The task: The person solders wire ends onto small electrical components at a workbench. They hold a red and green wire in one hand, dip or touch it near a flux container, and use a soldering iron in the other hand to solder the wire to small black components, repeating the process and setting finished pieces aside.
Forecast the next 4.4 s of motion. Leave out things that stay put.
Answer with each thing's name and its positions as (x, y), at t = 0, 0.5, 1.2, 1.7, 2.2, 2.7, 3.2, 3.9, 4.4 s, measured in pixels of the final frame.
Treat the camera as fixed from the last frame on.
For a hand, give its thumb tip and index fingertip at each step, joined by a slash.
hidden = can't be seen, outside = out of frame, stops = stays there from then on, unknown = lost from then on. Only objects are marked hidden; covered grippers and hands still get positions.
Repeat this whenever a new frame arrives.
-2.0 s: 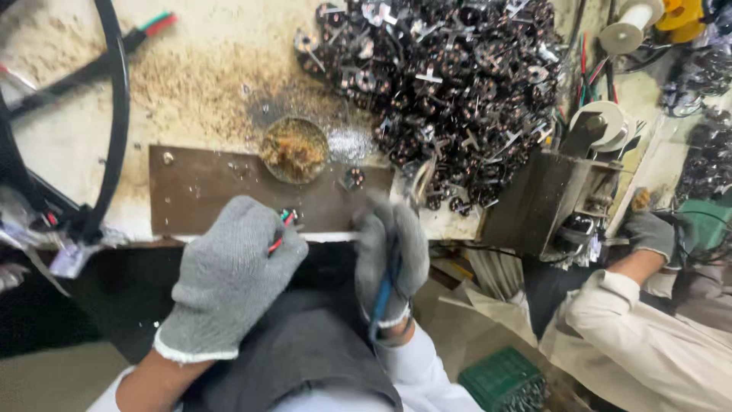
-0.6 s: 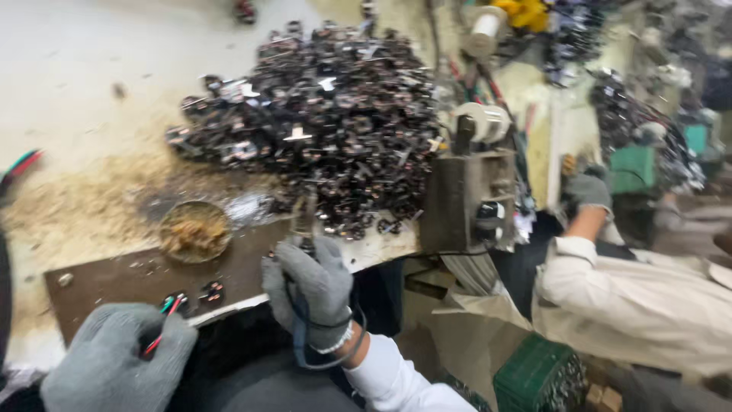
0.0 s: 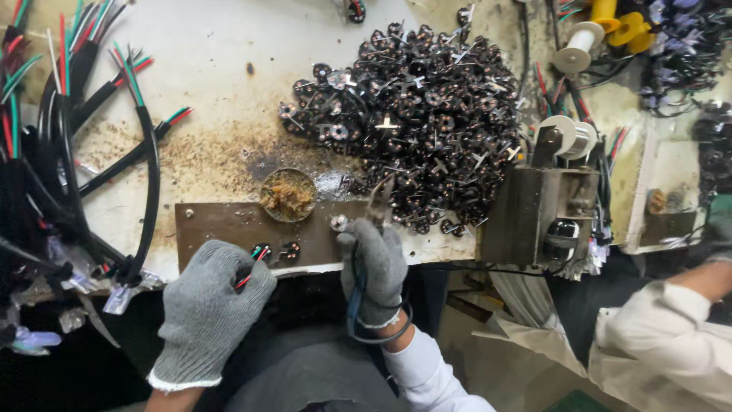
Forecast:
blue-handled soldering iron: (363, 257) (365, 267) (348, 265) (347, 271) (345, 251) (379, 263) (461, 260) (384, 271) (379, 277)
black cable with soldered component: (245, 278) (242, 283) (245, 280) (233, 313) outside outside hidden hidden hidden
black cable with red and green wires: (153, 183) (153, 183) (153, 183) (153, 183) (153, 183) (94, 189) (281, 328) (299, 301) (296, 326)
left hand: (261, 266)/(245, 272) (263, 268)/(248, 273) (261, 262)/(247, 267) (244, 305)/(221, 288) outside (126, 208)/(113, 199) (294, 314)/(298, 309) (315, 299)/(316, 296) (320, 317)/(305, 315)
right hand: (345, 236)/(351, 225) (338, 249)/(356, 235) (330, 240)/(338, 223) (320, 265)/(320, 249) (329, 232)/(331, 213) (374, 251)/(374, 229) (390, 290)/(405, 271) (344, 289)/(367, 248) (333, 301)/(359, 253)

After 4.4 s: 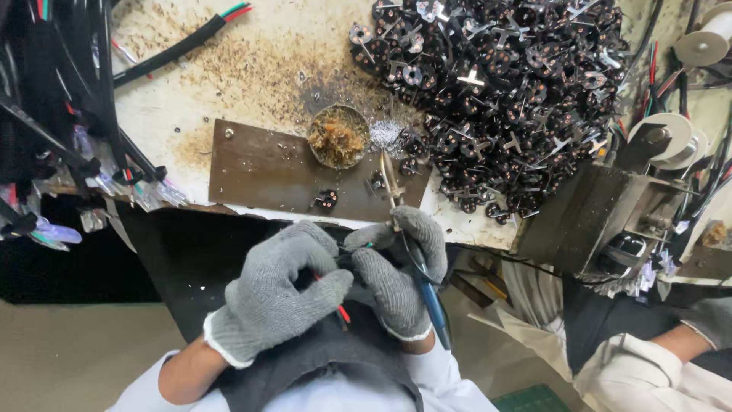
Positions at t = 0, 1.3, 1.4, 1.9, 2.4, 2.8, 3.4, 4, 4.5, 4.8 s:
blue-handled soldering iron: (412, 246) (413, 267) (413, 266) (407, 269) (400, 274) (399, 278) (408, 268) (403, 270) (400, 274) (390, 279)
black cable with red and green wires: (320, 278) (296, 210) (297, 194) (290, 237) (298, 240) stops
left hand: (344, 274)/(329, 268) (320, 193)/(308, 188) (320, 188)/(305, 188) (320, 226)/(312, 215) (323, 233)/(315, 220) (323, 229)/(313, 218) (323, 228)/(315, 216) (322, 226)/(314, 215) (325, 230)/(317, 221) (324, 231)/(316, 219)
right hand: (358, 259)/(397, 216) (379, 258)/(381, 251) (380, 259)/(382, 249) (377, 265)/(380, 251) (375, 274)/(381, 251) (378, 273)/(382, 255) (382, 275)/(383, 250) (374, 272)/(379, 250) (375, 272)/(381, 251) (368, 277)/(375, 251)

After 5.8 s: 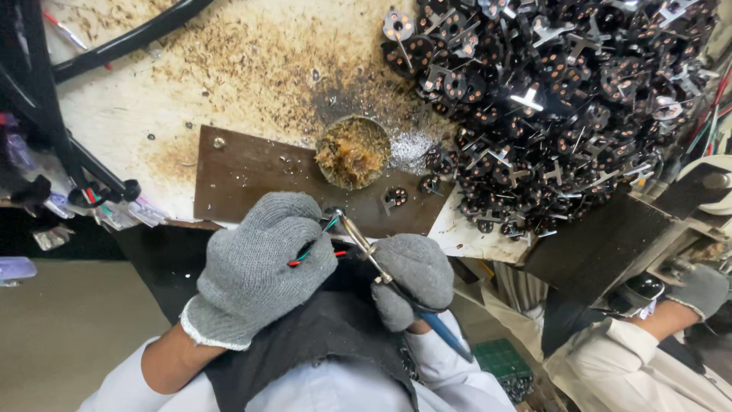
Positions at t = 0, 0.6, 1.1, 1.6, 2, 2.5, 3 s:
blue-handled soldering iron: (393, 286) (443, 250) (430, 261) (360, 287) (426, 266) (411, 267) (412, 265)
black cable with red and green wires: (297, 257) (297, 248) (298, 252) (297, 259) (298, 253) (322, 276) (346, 273)
small round black component: (332, 217) (332, 217) (335, 219) (328, 218) (331, 222) (346, 253) hidden
left hand: (326, 241)/(317, 229) (327, 231)/(316, 223) (327, 224)/(316, 223) (328, 240)/(317, 234) (328, 256)/(319, 229) (340, 290)/(335, 273) (351, 298)/(353, 282)
right hand: (371, 282)/(375, 255) (431, 253)/(423, 238) (413, 241)/(420, 220) (363, 239)/(363, 211) (371, 247)/(386, 241) (362, 279)/(419, 259) (367, 270)/(396, 243)

